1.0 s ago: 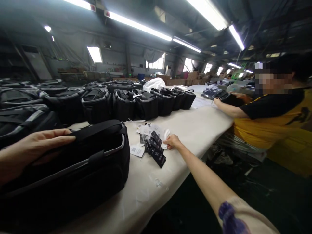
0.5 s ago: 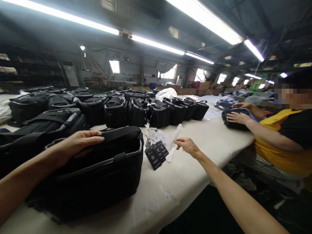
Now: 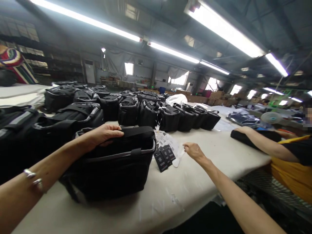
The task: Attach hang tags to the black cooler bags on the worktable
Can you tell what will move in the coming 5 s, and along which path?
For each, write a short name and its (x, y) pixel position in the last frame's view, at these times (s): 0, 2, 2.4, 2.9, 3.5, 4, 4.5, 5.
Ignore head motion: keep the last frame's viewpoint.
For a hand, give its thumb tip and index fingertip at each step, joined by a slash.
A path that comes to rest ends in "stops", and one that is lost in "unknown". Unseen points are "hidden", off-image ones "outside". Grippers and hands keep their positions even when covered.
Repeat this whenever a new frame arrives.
white handle tie strip: (179, 155) (130, 141) (129, 148) (124, 136) (121, 136) (122, 128) (122, 131) (123, 135)
left hand: (129, 135)/(122, 136) (129, 132)/(127, 131) (124, 132)/(122, 130) (125, 134)/(123, 133) (125, 136)/(122, 132) (122, 127)/(120, 127) (119, 128)/(120, 129) (121, 130)/(120, 131)
right hand: (183, 145)/(183, 148) (125, 139)/(124, 138) (122, 141)/(118, 142) (125, 139)/(124, 137) (120, 153)/(127, 162) (122, 130)/(124, 133) (120, 130)/(121, 133) (123, 126)/(126, 125)

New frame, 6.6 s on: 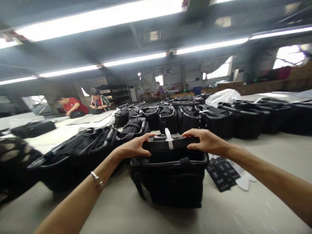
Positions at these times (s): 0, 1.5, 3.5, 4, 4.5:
black cooler bag: (170, 172) (167, 173) hidden (307, 145) (309, 149)
white handle tie strip: (169, 138) (171, 138) hidden outside outside
left hand: (149, 154)/(157, 135) (166, 142)/(174, 132) (224, 133)/(214, 120) unknown
right hand: (190, 146)/(183, 137) (165, 130)/(172, 132) unknown

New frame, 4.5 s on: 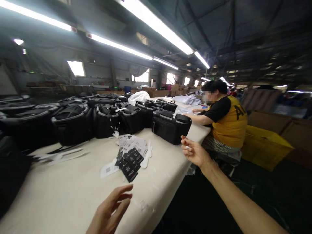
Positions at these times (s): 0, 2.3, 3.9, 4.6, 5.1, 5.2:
black cooler bag: (11, 172) (31, 222) outside stops
bundle of hang tags: (130, 155) (130, 155) (128, 158) (132, 159) (136, 156) (136, 157)

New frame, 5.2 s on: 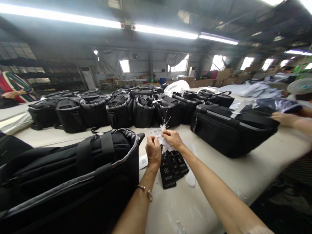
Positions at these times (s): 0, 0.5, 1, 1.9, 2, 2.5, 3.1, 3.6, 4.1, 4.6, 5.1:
bundle of hang tags: (171, 157) (173, 155) (176, 155) (177, 156) (177, 156) (177, 155) (174, 153) (174, 152) (175, 152) (173, 150) (171, 158)
left hand: (153, 138)/(156, 139) (164, 145)/(165, 147) (163, 140)/(163, 135) (160, 139)/(159, 135) (163, 140)/(162, 138) (164, 134)/(166, 138) (165, 150)/(169, 155) (161, 148)/(165, 148) (173, 148)/(171, 147) (165, 141)/(166, 145) (166, 153)/(167, 158)
right hand: (161, 134)/(161, 134) (167, 127)/(164, 128) (171, 129)/(167, 131) (169, 126)/(168, 129) (170, 125)/(169, 128) (169, 124)/(168, 128) (166, 126)/(165, 129) (166, 128)/(165, 130) (166, 124)/(166, 128) (167, 123)/(169, 128) (165, 127)/(165, 131)

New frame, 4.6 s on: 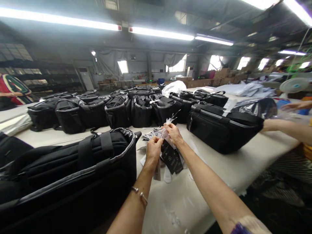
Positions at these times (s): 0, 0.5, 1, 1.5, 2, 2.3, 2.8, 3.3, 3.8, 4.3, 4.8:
bundle of hang tags: (169, 148) (168, 156) (167, 158) (166, 161) stops
hang tag with string: hidden (160, 169) (150, 190) outside outside outside outside outside outside outside outside
left hand: (161, 140)/(162, 143) (162, 151)/(163, 156) (154, 154)/(156, 153) (144, 175)/(150, 171) outside outside outside/(21, 205) outside/(25, 197) outside/(20, 200) outside/(3, 214) outside

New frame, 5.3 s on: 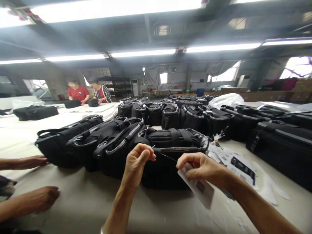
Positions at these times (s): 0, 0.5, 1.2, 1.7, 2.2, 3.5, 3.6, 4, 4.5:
hang tag with string: (197, 186) (177, 165) (155, 134) (160, 165) (167, 167) (168, 164) (169, 164) (166, 166) (164, 167)
left hand: (150, 148)/(150, 153) (151, 139)/(150, 142) (146, 152)/(147, 155) (151, 160)/(152, 162) (164, 163)/(165, 165) (169, 164)/(169, 169) (169, 165)/(168, 170) (166, 166)/(166, 173) (164, 167)/(165, 174)
right hand: (185, 177)/(179, 168) (169, 156)/(166, 154) (153, 137)/(152, 137) (171, 174)/(169, 169) (174, 170)/(172, 169) (168, 163)/(169, 164) (168, 163)/(170, 165) (169, 165)/(168, 172) (167, 166)/(167, 171)

